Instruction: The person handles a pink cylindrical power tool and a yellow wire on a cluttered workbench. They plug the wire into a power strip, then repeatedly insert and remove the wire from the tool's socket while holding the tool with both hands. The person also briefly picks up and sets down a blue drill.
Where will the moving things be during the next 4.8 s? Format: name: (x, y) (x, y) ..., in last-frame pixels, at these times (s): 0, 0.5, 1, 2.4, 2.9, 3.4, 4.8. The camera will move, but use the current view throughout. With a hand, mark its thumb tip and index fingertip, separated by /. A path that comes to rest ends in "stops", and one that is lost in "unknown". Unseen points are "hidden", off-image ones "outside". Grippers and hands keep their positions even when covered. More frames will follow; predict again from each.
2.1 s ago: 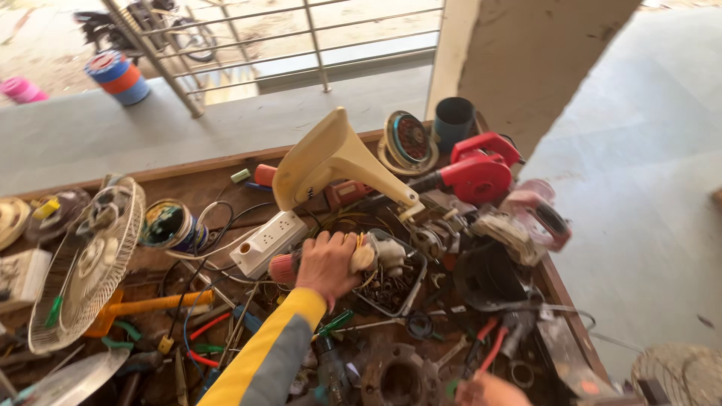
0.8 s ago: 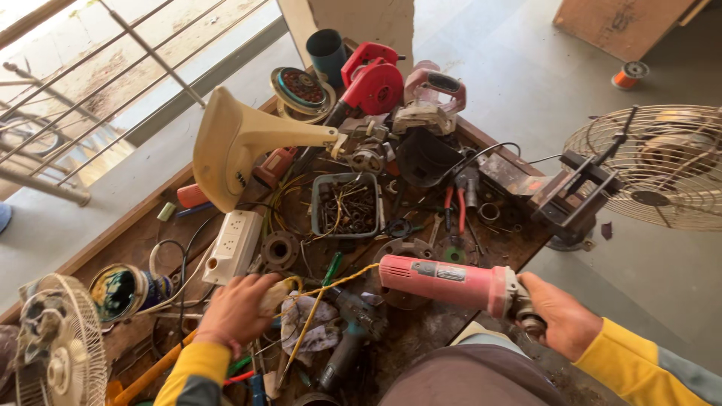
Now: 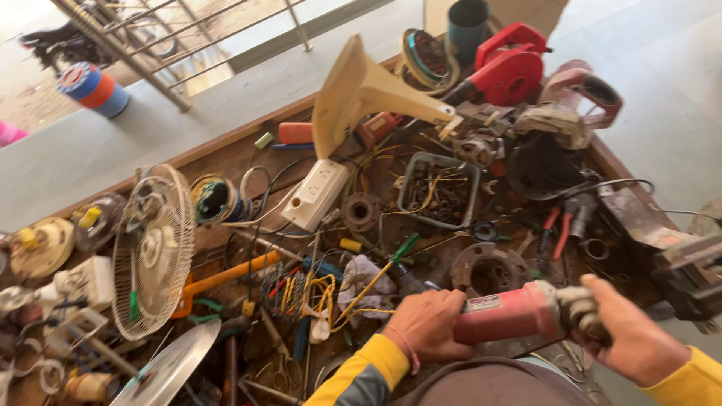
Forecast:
pink angle grinder: (521, 314) (516, 282) (506, 291) (509, 295) (510, 295) (509, 294) (514, 280)
yellow wire: (316, 300) (316, 300) (316, 300) (317, 345) (330, 368) (305, 326) (320, 321)
left hand: (472, 345)/(457, 307) (501, 336)/(460, 297) (345, 272)/(319, 258) (310, 332)/(301, 311) (330, 282)/(309, 280) (271, 233)/(283, 242) (401, 264)/(424, 275)
right hand: (587, 279)/(574, 293) (509, 298)/(498, 298) (476, 278)/(478, 291) (485, 274)/(482, 294) (485, 277)/(479, 300) (485, 276)/(481, 299) (421, 289)/(407, 300)

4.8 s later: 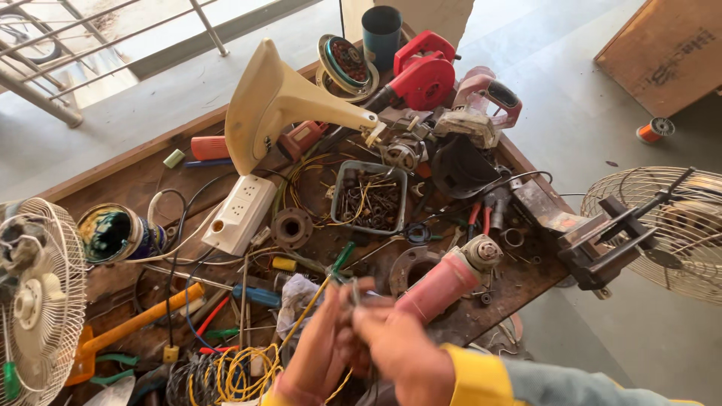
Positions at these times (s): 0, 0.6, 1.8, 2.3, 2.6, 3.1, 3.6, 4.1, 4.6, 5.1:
yellow wire: (248, 372) (276, 381) (202, 384) (239, 380) (238, 381) (241, 378) (231, 382) (242, 381) (259, 368) (259, 386)
left hand: (335, 287)/(360, 294) (290, 236)/(307, 248) (311, 222)/(332, 233) (360, 302)/(368, 323) (348, 290)/(348, 280) (357, 294)/(344, 304) (309, 260)/(321, 267) (320, 307)/(326, 300) (326, 311)/(326, 311) (231, 230)/(223, 230)
right hand: (359, 309)/(346, 323) (390, 292)/(378, 303) (342, 326)/(342, 331) (367, 282)/(365, 287) (362, 301)/(362, 308) (357, 322)/(359, 326) (359, 323)/(359, 328) (364, 283)/(366, 300) (392, 255)/(396, 267) (444, 286)/(438, 298)

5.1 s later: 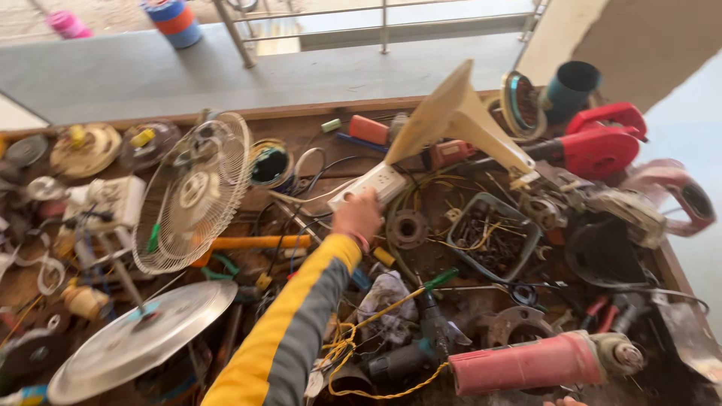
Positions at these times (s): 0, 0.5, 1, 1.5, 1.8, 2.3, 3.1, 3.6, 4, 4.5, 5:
pink angle grinder: (541, 363) (539, 383) (535, 388) (544, 392) (555, 403) (561, 396) (562, 403) stops
yellow wire: (341, 347) (335, 342) (330, 345) stops
left hand: (381, 205)/(372, 201) (363, 191)/(355, 187) (367, 191)/(359, 187) (373, 191)/(366, 191) (364, 182)/(366, 181) (369, 185)/(368, 184) (377, 196)/(365, 192) (366, 197)/(364, 195) (372, 199)/(366, 192) (373, 199)/(366, 193) (367, 196)/(366, 193)
right hand: (542, 362)/(526, 369) (561, 374)/(542, 386) (543, 372)/(550, 357) outside/(540, 367) (564, 397)/(564, 367) (587, 358)/(583, 356) (579, 358)/(575, 371) stops

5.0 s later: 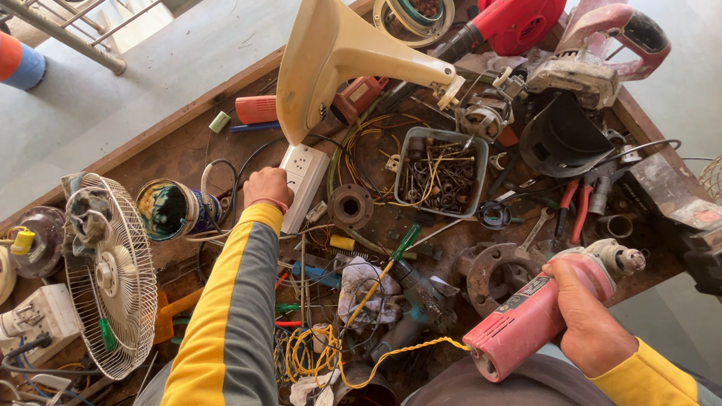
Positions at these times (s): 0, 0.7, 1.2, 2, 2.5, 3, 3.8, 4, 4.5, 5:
pink angle grinder: (541, 314) (546, 312) (544, 312) (547, 304) (531, 304) (527, 308) stops
yellow wire: (314, 352) (317, 352) (316, 352) (320, 347) (329, 353) stops
left hand: (284, 187)/(282, 182) (292, 186)/(289, 180) (291, 185)/(293, 181) (301, 186)/(285, 183) (438, 308)/(437, 281) (496, 377)/(487, 311) (485, 379)/(483, 315) (493, 380)/(487, 316) (479, 371)/(481, 319) (489, 384)/(489, 321)
right hand: (547, 265)/(547, 273) (553, 265)/(549, 273) (551, 263)/(546, 274) (556, 258)/(551, 267) (541, 254)/(535, 265) (527, 257)/(523, 262) stops

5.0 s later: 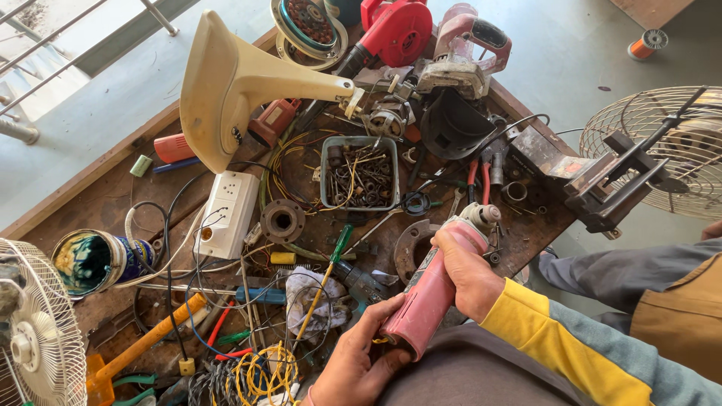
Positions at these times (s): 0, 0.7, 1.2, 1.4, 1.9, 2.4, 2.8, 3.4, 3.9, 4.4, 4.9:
pink angle grinder: (435, 283) (456, 283) (466, 279) (466, 274) (450, 269) (452, 255) (444, 264) (438, 265) (443, 263) (443, 259) (444, 257)
blue cordless drill: (361, 293) (361, 293) (361, 293) (361, 293) (361, 293) (361, 293) (358, 300) (344, 298) (387, 362) (409, 336) (404, 332)
left hand: (409, 358)/(401, 299) (228, 229)/(198, 224) (173, 222)/(171, 233) (188, 254)/(166, 253) (415, 323)/(389, 286) (433, 319)/(415, 293) (360, 320)/(336, 293) (354, 316)/(334, 292) (401, 396)/(388, 373) (428, 371)/(420, 341) (423, 372)/(412, 343)
right hand: (433, 239)/(437, 246) (448, 241)/(452, 250) (457, 239)/(459, 248) (457, 235)/(460, 247) (442, 232)/(445, 246) (439, 243)/(443, 254) (433, 258)/(436, 271) (423, 259)/(423, 271) (419, 272)/(421, 294) stops

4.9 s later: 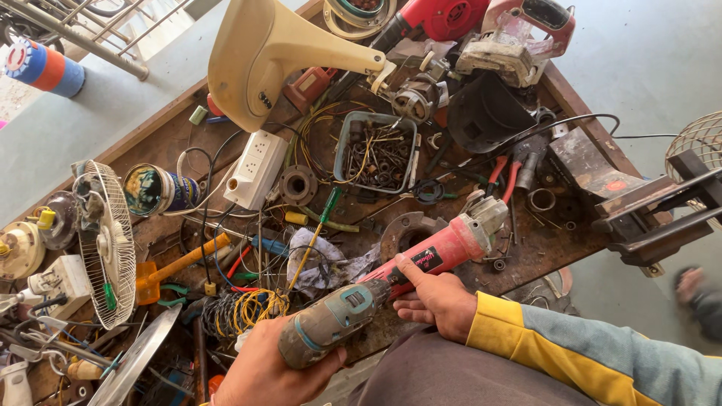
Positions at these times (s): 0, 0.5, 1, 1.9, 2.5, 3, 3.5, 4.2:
pink angle grinder: (438, 251) (437, 252) (436, 253) (441, 249) (431, 253) (431, 253) (434, 252) (418, 240)
blue cordless drill: (331, 319) (347, 314) (337, 296) (342, 318) (322, 348) (316, 270) (322, 267) (322, 267)
left hand: (341, 359)/(343, 330) (349, 344)/(339, 312) (346, 330)/(340, 303) (332, 364)/(330, 330) (291, 360)/(306, 331) (292, 279)/(301, 250) (358, 266)/(362, 276) (380, 293)/(358, 257)
right hand: (401, 259)/(400, 284) (400, 259)/(397, 284) (398, 261)/(396, 285) (397, 272)/(390, 282) (459, 280)/(451, 290) (532, 242)/(525, 249) (513, 214)/(494, 215) (486, 177)/(478, 187)

